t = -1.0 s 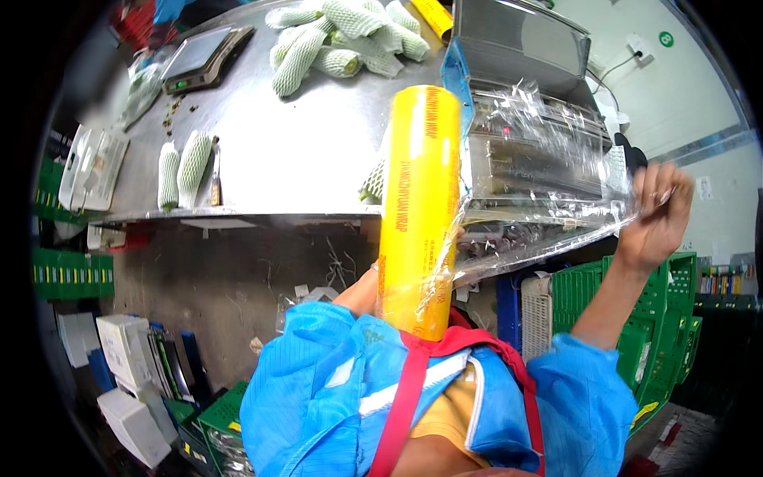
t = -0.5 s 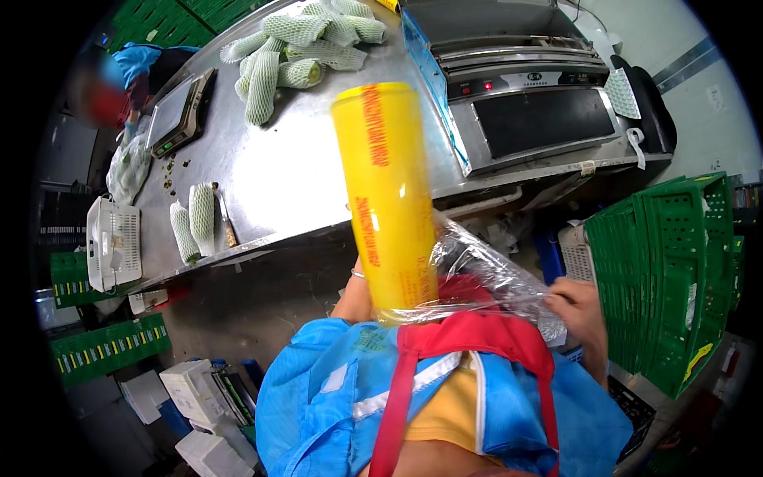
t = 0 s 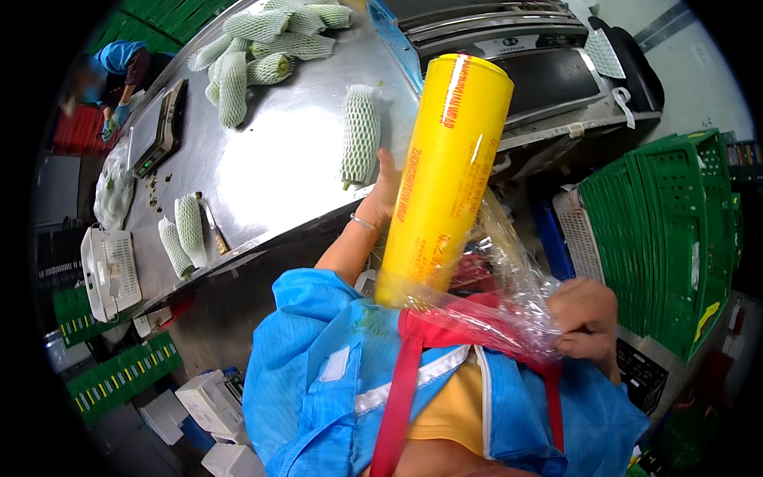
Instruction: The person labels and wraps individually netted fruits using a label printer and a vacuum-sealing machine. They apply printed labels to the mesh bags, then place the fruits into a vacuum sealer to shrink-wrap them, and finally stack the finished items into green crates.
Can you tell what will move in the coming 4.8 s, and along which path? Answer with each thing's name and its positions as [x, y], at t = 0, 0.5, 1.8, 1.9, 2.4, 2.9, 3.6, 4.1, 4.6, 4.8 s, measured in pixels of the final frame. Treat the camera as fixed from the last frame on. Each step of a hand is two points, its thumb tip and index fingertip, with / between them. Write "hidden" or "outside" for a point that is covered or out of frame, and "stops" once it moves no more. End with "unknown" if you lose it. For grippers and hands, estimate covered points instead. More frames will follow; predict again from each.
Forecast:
yellow roll of cling film: [444, 181] [410, 172] [444, 159] [434, 147] [407, 112] [426, 116] [430, 118] [428, 117] [422, 121] [430, 107]
left hand: [375, 148]/[446, 147] [365, 153]/[407, 130] [331, 204]/[336, 150] [325, 194]/[333, 140] [327, 152]/[338, 113] [355, 165]/[352, 125] [360, 172]/[356, 132] [364, 172]/[357, 135] [365, 162]/[356, 129] [367, 159]/[358, 126]
right hand: [550, 348]/[555, 342] [566, 319]/[575, 314] [554, 145]/[541, 127] [544, 130]/[540, 120] [515, 103]/[515, 99] [528, 95]/[521, 90] [532, 94]/[524, 88] [533, 94]/[535, 93] [550, 87]/[546, 85] [544, 97]/[536, 90]

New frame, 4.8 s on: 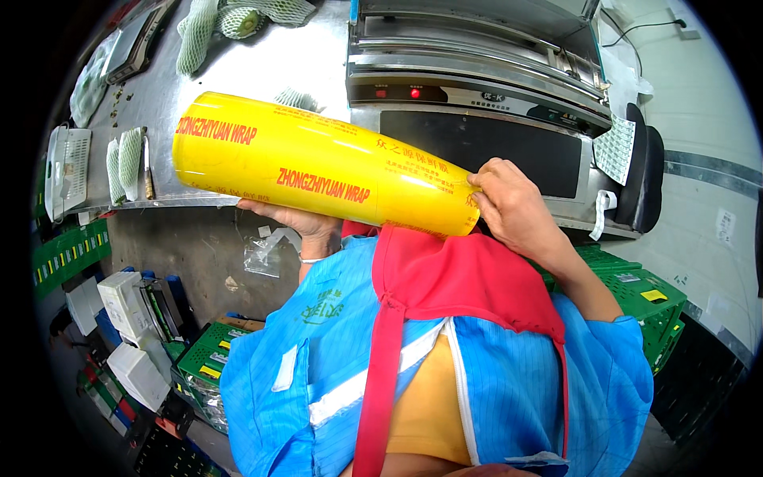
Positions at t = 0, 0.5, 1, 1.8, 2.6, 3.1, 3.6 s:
yellow roll of cling film: [324, 163] [325, 162] [343, 162] [370, 153] [366, 159] [355, 157] [468, 182]
left hand: [236, 209]/[260, 148] [236, 213]/[259, 151] [254, 195]/[281, 139] [279, 148]/[307, 136] [325, 138]/[278, 136] [324, 139]/[282, 113] [503, 161]/[534, 96]
right hand: [483, 193]/[478, 181] [488, 186]/[487, 187] [485, 137]/[481, 142] [476, 116]/[475, 118] [447, 123]/[452, 129] [417, 162]/[425, 159] [432, 255]/[442, 258]

